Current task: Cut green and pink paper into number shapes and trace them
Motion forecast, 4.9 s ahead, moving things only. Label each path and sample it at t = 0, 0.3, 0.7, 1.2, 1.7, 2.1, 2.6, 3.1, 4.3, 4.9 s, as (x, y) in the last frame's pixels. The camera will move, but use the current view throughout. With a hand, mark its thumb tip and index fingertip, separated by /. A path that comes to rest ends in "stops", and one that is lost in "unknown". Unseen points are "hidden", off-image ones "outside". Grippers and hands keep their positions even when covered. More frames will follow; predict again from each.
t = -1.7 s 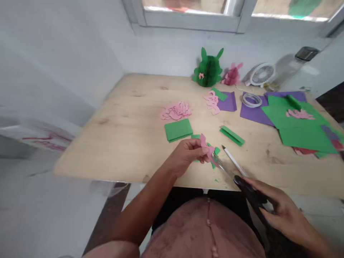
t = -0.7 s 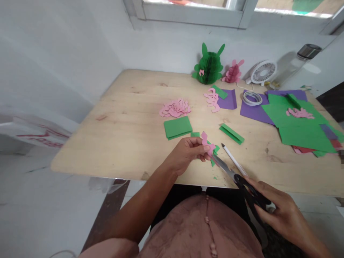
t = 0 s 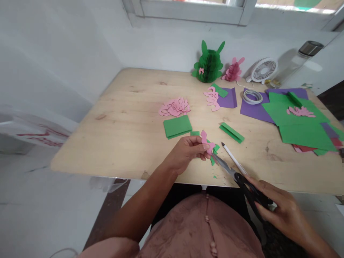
black-handled scissors: (240, 179) (240, 179) (240, 181) (240, 181) (241, 181) (242, 181) (244, 179) (247, 176) (236, 145) (235, 145)
pink paper number cutout: (208, 145) (207, 144) (208, 146) (210, 147) (211, 148) (212, 149) (211, 149) (211, 149) (215, 151) (215, 150)
left hand: (212, 147)/(208, 149) (212, 146)/(208, 151) (213, 147)/(209, 150) (214, 147)/(210, 150) (214, 149)/(210, 152) (215, 149)/(212, 153) (215, 149)/(211, 153) (213, 147)/(209, 151) (219, 150)/(214, 154) (218, 150)/(214, 153)
right hand: (254, 199)/(246, 177) (254, 199)/(245, 178) (253, 201)/(244, 180) (251, 200)/(243, 180) (253, 202)/(244, 179) (255, 201)/(245, 179) (254, 199)/(246, 176) (249, 196)/(245, 172) (221, 161)/(233, 144) (221, 160)/(232, 143)

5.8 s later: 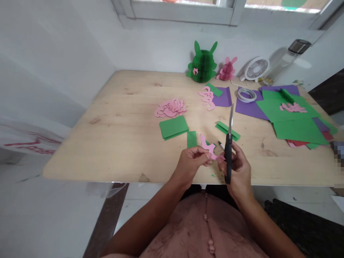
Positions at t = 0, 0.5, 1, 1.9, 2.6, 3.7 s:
black-handled scissors: (228, 142) (238, 163) (234, 182) stops
left hand: (214, 155)/(211, 157) (208, 151)/(205, 153) (208, 153)/(205, 155) (210, 157)/(207, 157) stops
right hand: (215, 160)/(227, 141) (235, 182)/(236, 162) (235, 202)/(232, 177) (237, 204)/(233, 179) (237, 201)/(234, 178) (239, 200)/(235, 177)

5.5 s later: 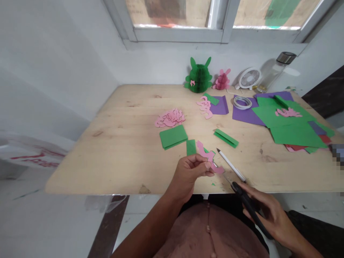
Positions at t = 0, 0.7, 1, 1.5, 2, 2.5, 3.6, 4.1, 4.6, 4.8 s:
black-handled scissors: (237, 188) (237, 188) (237, 187) (236, 188) (243, 177) (235, 153) (234, 156) (238, 183) (234, 187) (233, 187)
left hand: (213, 164)/(209, 165) (214, 163)/(210, 164) (214, 162)/(211, 165) (215, 162)/(211, 165) (216, 164)/(212, 166) (218, 168)/(215, 170) (210, 161)/(208, 161) (206, 159)/(206, 158) (207, 161)/(207, 160) (208, 161)/(207, 161)
right hand: (242, 209)/(237, 182) (241, 209)/(235, 182) (240, 208)/(237, 182) (239, 208)/(236, 183) (243, 196)/(239, 174) (223, 171)/(232, 150) (227, 176)/(231, 154) (240, 205)/(235, 180) (236, 209)/(231, 183) (234, 209)/(230, 183)

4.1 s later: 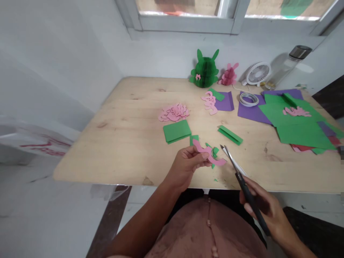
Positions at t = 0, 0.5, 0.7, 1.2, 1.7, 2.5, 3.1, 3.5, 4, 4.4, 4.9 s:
black-handled scissors: (241, 180) (236, 184) (235, 183) (234, 186) (233, 185) (233, 184) stops
left hand: (211, 154)/(210, 154) (211, 157)/(211, 156) (213, 157)/(212, 157) (214, 157)/(211, 157) (213, 157)/(209, 157) (214, 159)/(209, 158) (214, 157)/(210, 159) (216, 157)/(211, 159) (218, 157)/(212, 159) (217, 157)/(211, 161) (218, 157)/(214, 156)
right hand: (243, 202)/(238, 177) (237, 206)/(233, 180) (236, 205)/(233, 180) (236, 202)/(235, 180) (238, 201)/(237, 179) (238, 201)/(239, 179) (240, 199)/(240, 179) (242, 197)/(242, 178) (241, 197)/(242, 178) (240, 198)/(241, 179) (237, 200)/(237, 180)

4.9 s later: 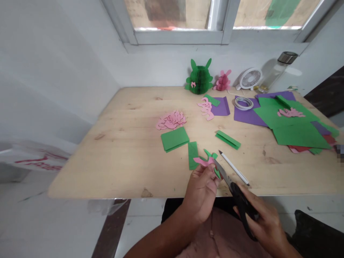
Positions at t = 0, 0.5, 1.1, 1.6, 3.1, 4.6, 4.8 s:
right hand: (239, 207)/(237, 186) (240, 208)/(238, 184) (241, 211)/(238, 185) (241, 209)/(238, 185) (242, 208)/(241, 188) (244, 207)/(244, 187) (244, 207)/(245, 187)

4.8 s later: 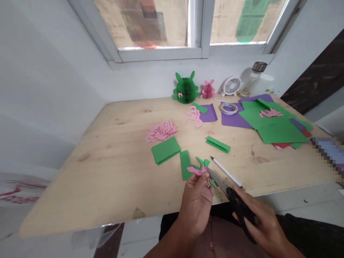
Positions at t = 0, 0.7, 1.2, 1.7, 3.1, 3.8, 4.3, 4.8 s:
black-handled scissors: (231, 194) (232, 196) (242, 182) (241, 175) (222, 155) (238, 155) (245, 156) (244, 158)
left hand: (207, 172)/(203, 173) (208, 174)/(204, 174) (206, 170)/(204, 171) (205, 169)/(203, 171) (206, 171)/(205, 172) (208, 173)/(206, 174) (205, 176)/(205, 176) (208, 180)/(207, 180)
right hand: (239, 210)/(236, 190) (239, 212)/(236, 191) (244, 200)/(243, 177) (244, 191)/(242, 171) (214, 175)/(220, 153) (240, 167)/(238, 152) (253, 165)/(248, 153) (235, 164)/(230, 157)

